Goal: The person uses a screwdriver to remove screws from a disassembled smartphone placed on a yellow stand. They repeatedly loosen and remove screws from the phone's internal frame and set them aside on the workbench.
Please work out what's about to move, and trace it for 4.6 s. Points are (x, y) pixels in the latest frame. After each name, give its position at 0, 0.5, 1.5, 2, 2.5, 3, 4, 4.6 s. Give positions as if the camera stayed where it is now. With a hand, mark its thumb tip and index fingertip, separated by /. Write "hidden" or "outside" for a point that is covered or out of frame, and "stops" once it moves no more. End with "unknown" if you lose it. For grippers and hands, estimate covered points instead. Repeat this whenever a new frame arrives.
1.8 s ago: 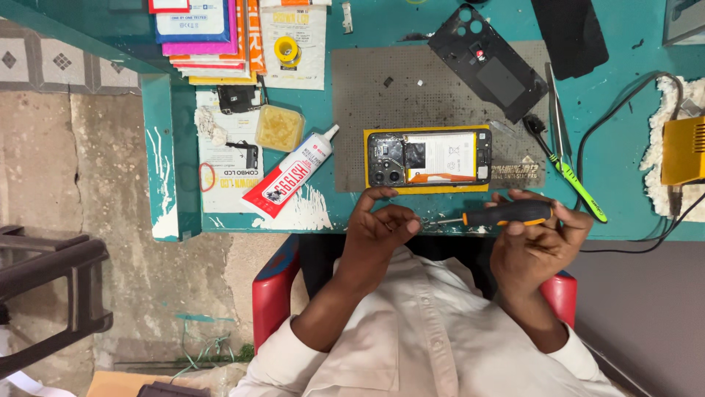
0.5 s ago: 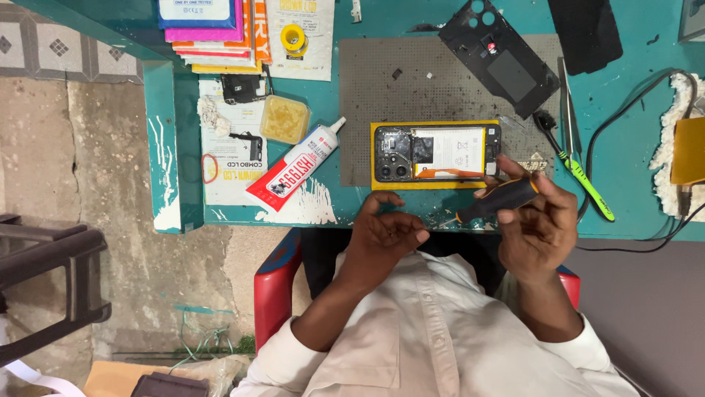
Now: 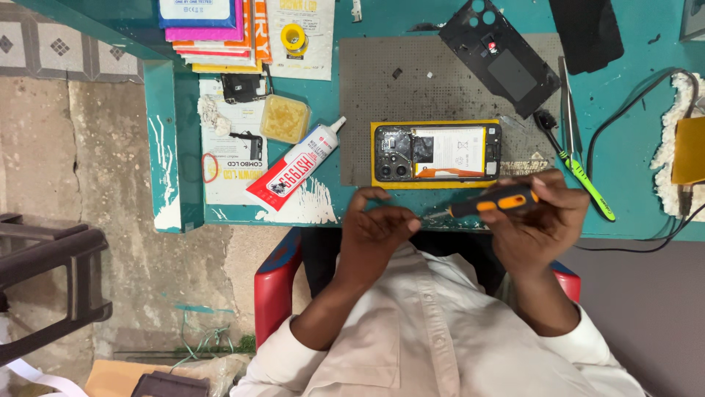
black and orange screwdriver: (490, 203) (401, 156) (392, 155) (383, 148) (360, 148) (375, 157) (375, 161) (380, 164)
left hand: (414, 223)/(389, 197) (381, 174)/(353, 153) (378, 184)/(347, 154) (394, 186)/(346, 150) (400, 185)/(344, 140) stops
right hand: (487, 205)/(536, 179) (402, 166)/(426, 137) (393, 165)/(405, 137) (393, 168)/(384, 133) (367, 172)/(365, 135) (369, 169)/(364, 135) (370, 172)/(369, 146) (371, 174)/(372, 143)

